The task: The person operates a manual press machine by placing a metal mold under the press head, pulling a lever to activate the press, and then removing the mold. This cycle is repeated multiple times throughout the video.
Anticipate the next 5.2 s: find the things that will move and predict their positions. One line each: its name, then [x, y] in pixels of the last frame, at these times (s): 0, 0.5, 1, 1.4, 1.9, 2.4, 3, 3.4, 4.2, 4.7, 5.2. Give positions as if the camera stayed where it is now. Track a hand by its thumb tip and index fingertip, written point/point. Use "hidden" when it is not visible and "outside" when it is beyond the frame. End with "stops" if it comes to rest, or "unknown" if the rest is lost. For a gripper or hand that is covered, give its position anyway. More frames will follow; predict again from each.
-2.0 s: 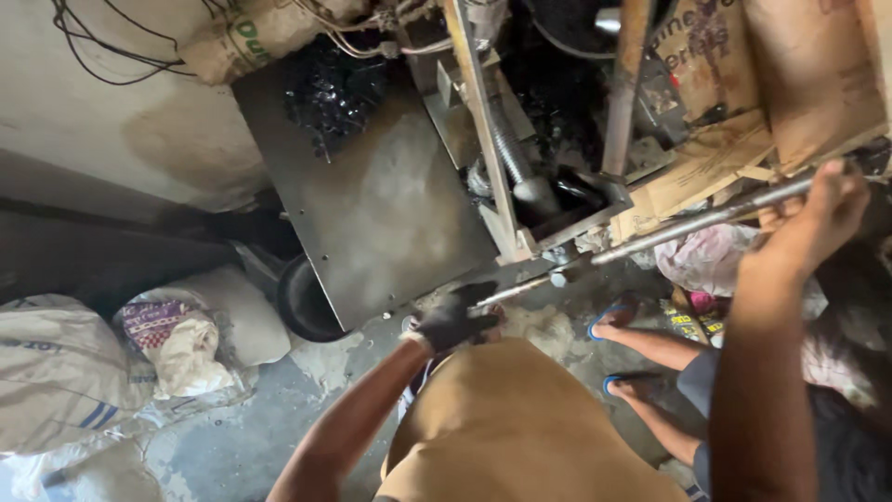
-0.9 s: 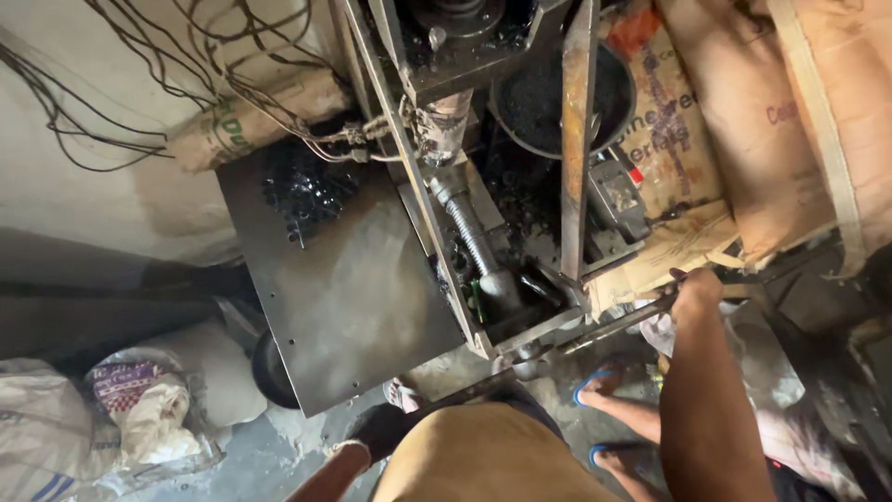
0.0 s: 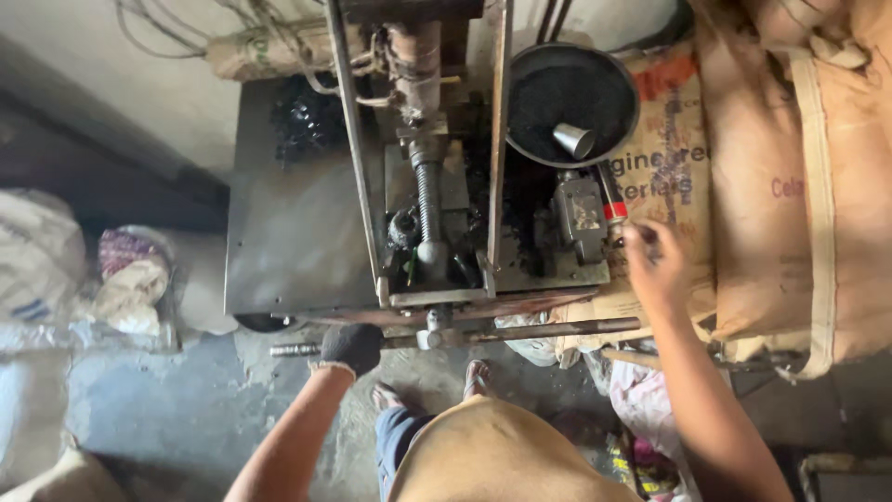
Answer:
control lever with red band: [615, 209] [576, 205] [581, 187] [584, 189] [586, 188] [588, 187] [590, 187] [593, 189] [611, 179] [623, 216] [627, 210]
left hand: [374, 344]/[374, 345] [376, 348]/[375, 348] [387, 357]/[379, 356] [389, 358]/[378, 359] [388, 358]/[374, 360] [388, 360]/[373, 361] [390, 358]/[374, 358] [391, 359]/[376, 359] [390, 353]/[379, 353] [397, 356]/[386, 355] [398, 355]/[388, 352]
right hand: [626, 234]/[634, 228] [569, 208]/[568, 199] [573, 188]/[575, 183] [574, 190]/[575, 184] [576, 190]/[577, 184] [579, 186]/[579, 181] [580, 186]/[583, 181] [582, 187]/[586, 183] [614, 171]/[611, 158] [607, 240]/[622, 231] [616, 257]/[626, 230]

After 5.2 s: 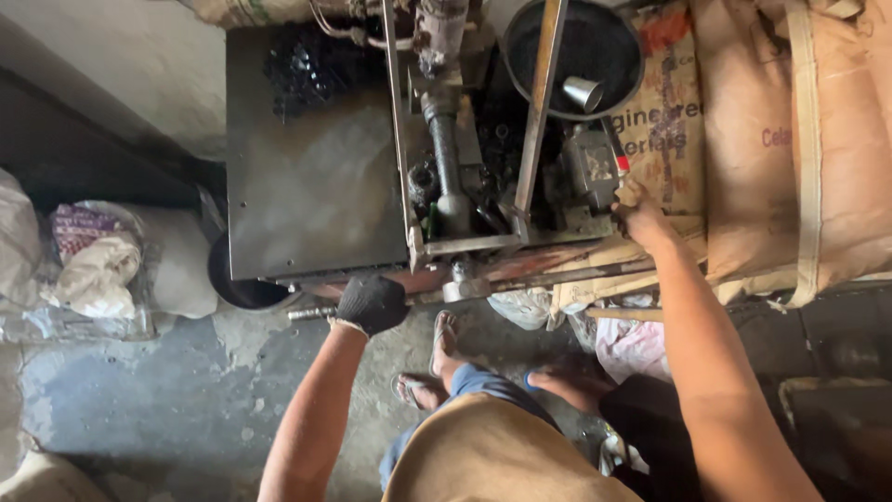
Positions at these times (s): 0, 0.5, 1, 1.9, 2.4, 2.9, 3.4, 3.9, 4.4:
long steel handle bar: [477, 289] [475, 290] [468, 311] [472, 302] [479, 288] [483, 297] [513, 306] [537, 310] [505, 301]
left hand: [407, 303]/[395, 302] [347, 309]/[334, 307] [347, 305]/[335, 307] [345, 308]/[337, 307] [351, 305]/[340, 304] [349, 307]/[337, 305] [355, 317]/[344, 320] [386, 317]/[385, 307] [304, 260]/[312, 250]
right hand: [613, 207]/[620, 183] [624, 199]/[627, 168] [483, 92]/[486, 82] outside unknown

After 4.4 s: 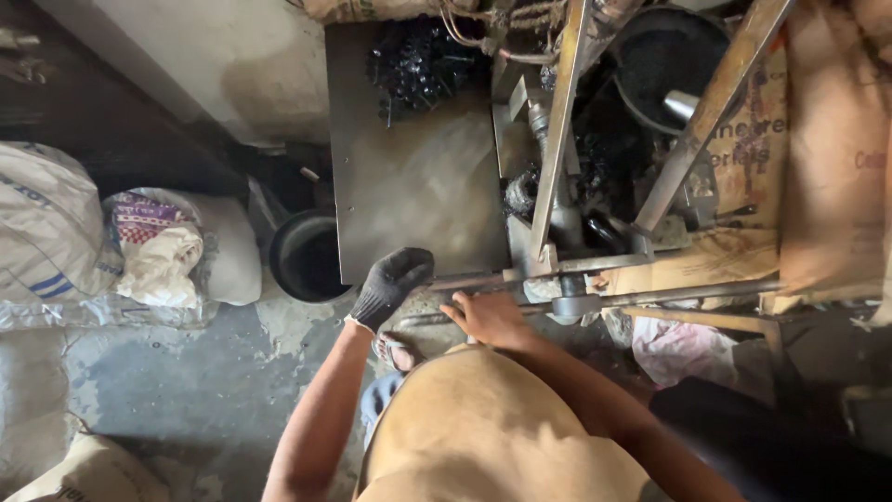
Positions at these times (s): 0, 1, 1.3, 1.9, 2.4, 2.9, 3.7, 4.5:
long steel handle bar: [585, 303] [618, 300] [627, 310] stops
metal mold block with pins: [527, 98] [527, 98] [524, 101] [490, 115] [425, 219] [445, 202] [461, 219] [396, 233]
square metal mold plate: hidden hidden hidden hidden hidden hidden [469, 230] [450, 211]
left hand: [429, 269]/[433, 258] [469, 222]/[469, 213] [536, 118]/[510, 87] [488, 119]/[464, 85] [440, 235]/[403, 186] [457, 189]/[449, 153] [468, 240]/[479, 174] [405, 267]/[357, 194]
right hand: [452, 308]/[462, 305] [772, 204]/[761, 199] [601, 74]/[599, 90] [626, 98]/[621, 93] [597, 227]/[596, 218] [591, 218]/[594, 219] [594, 213]/[597, 214] [467, 212]/[476, 210]

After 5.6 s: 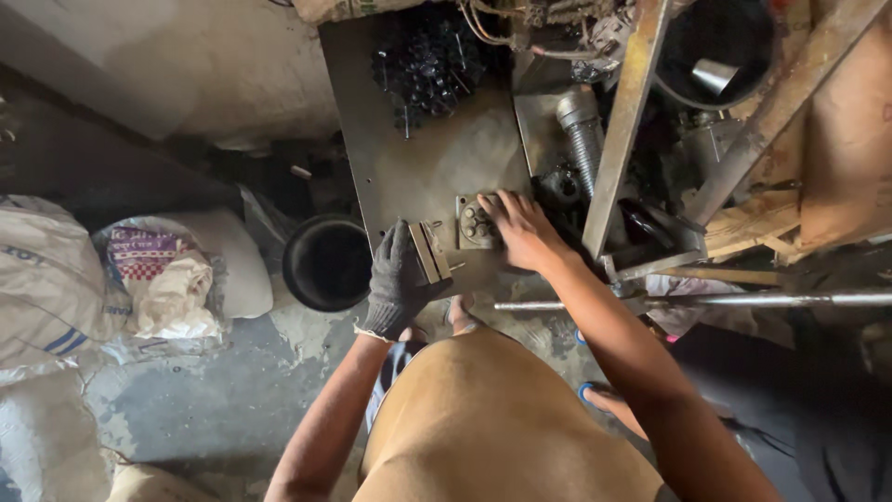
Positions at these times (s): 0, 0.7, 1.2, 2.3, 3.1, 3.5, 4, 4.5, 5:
long steel handle bar: [669, 301] [669, 301] [669, 301] [669, 301] [670, 287] [570, 299] [617, 284] [654, 313] [618, 301]
metal mold block with pins: [428, 254] [447, 242] [495, 166] [543, 75] [575, 81] stops
square metal mold plate: [478, 222] [459, 244] [504, 173] hidden hidden hidden hidden hidden hidden
left hand: [449, 281]/[400, 222] [453, 282]/[426, 223] [504, 190]/[483, 163] [542, 94]/[531, 89] [492, 279]/[507, 272] [429, 260]/[425, 245] [436, 270]/[438, 254] [525, 340]/[528, 312] [485, 338]/[472, 336]
right hand: [507, 245]/[482, 194] [456, 273]/[459, 207] [639, 224]/[663, 198] [638, 214]/[643, 203] [755, 292]/[771, 276] [652, 287]/[671, 272] [651, 302]/[639, 295] [860, 260]/[879, 251] [796, 236]/[788, 235]

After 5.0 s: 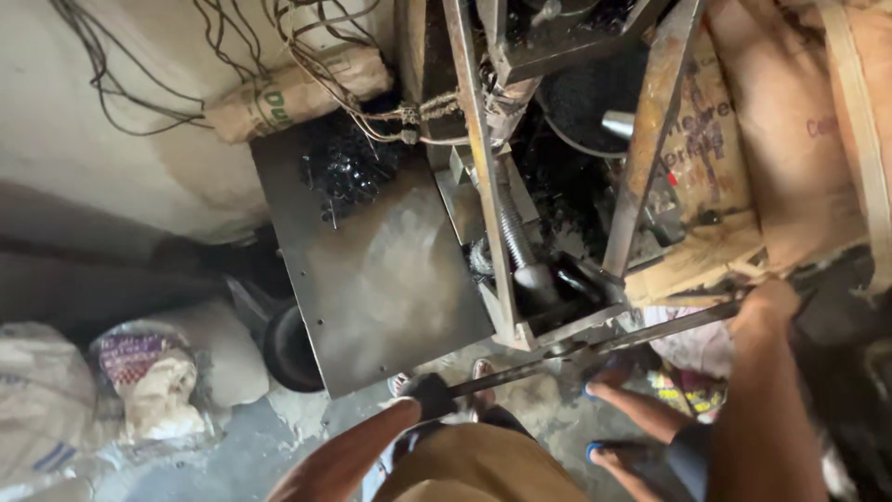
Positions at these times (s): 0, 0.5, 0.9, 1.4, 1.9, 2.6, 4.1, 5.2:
long steel handle bar: [592, 350] [556, 352] [535, 346] [527, 332] [520, 338] [535, 345] [539, 344] [549, 349]
control lever with red band: [672, 179] [672, 179] [672, 179] [677, 190] [634, 159] [645, 165] [659, 163] [693, 171]
left hand: [453, 405]/[442, 402] [438, 420]/[424, 411] [496, 387]/[481, 383] [488, 376]/[482, 376] [484, 381]/[476, 380] [509, 392]/[495, 389] [508, 384]/[491, 389] [506, 382]/[492, 385]
right hand: [758, 276]/[750, 274] [737, 266]/[716, 268] [723, 274]/[699, 270] [712, 215]/[712, 204] [655, 170]/[653, 163] [662, 177]/[656, 168] [671, 169]/[663, 160] [709, 164]/[698, 148]

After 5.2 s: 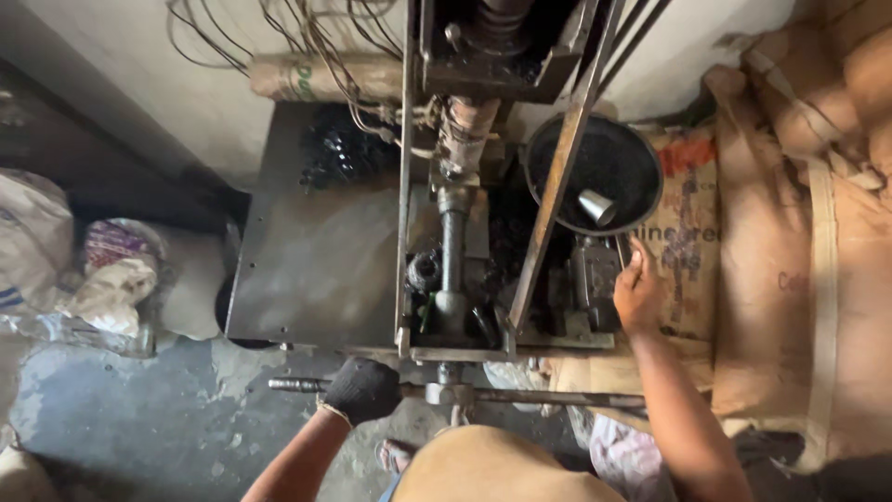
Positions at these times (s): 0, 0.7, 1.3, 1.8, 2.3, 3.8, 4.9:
long steel handle bar: [463, 395] [463, 375] [465, 375] [468, 388] [471, 383] [364, 399] [473, 373]
left hand: [396, 390]/[384, 390] [402, 380]/[392, 377] [342, 380]/[325, 376] [332, 382]/[322, 379] [332, 383]/[326, 378] [328, 343]/[336, 334] [339, 296]/[344, 291]
right hand: [635, 248]/[632, 235] [620, 305]/[629, 284] [632, 311]/[638, 285] [497, 179]/[498, 175] [623, 128]/[626, 121] [356, 406]/[361, 377] [670, 370]/[651, 355]

